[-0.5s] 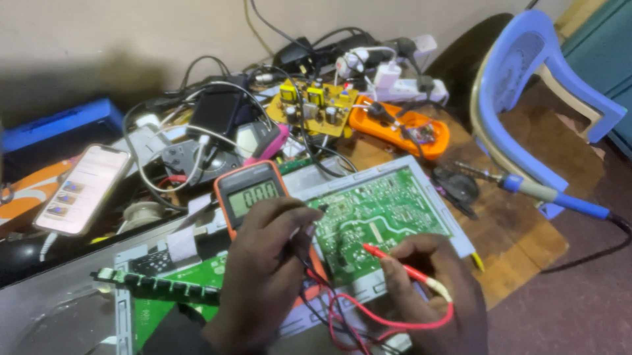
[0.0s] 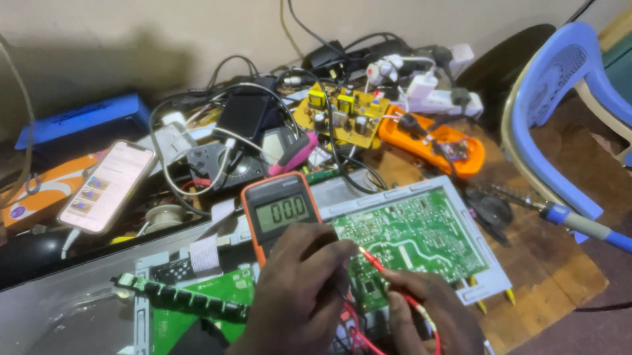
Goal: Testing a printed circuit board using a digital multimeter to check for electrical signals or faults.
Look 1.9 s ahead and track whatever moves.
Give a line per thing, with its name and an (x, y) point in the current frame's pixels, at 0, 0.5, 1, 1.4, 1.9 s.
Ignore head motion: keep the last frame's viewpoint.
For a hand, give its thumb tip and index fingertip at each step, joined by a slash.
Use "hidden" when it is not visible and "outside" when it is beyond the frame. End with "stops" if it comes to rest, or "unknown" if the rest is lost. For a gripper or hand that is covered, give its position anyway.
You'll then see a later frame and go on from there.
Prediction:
red multimeter probe: (387, 275) (382, 266) (394, 263) (347, 309) (373, 327)
black multimeter probe: (334, 264) (347, 258) (333, 269) hidden hidden
left hand: (344, 266)/(355, 246) (346, 251)/(352, 233) (327, 254)/(349, 235) outside outside
right hand: (395, 297)/(385, 274) (388, 298)/(378, 265) (398, 295)/(383, 273) (362, 339)/outside outside

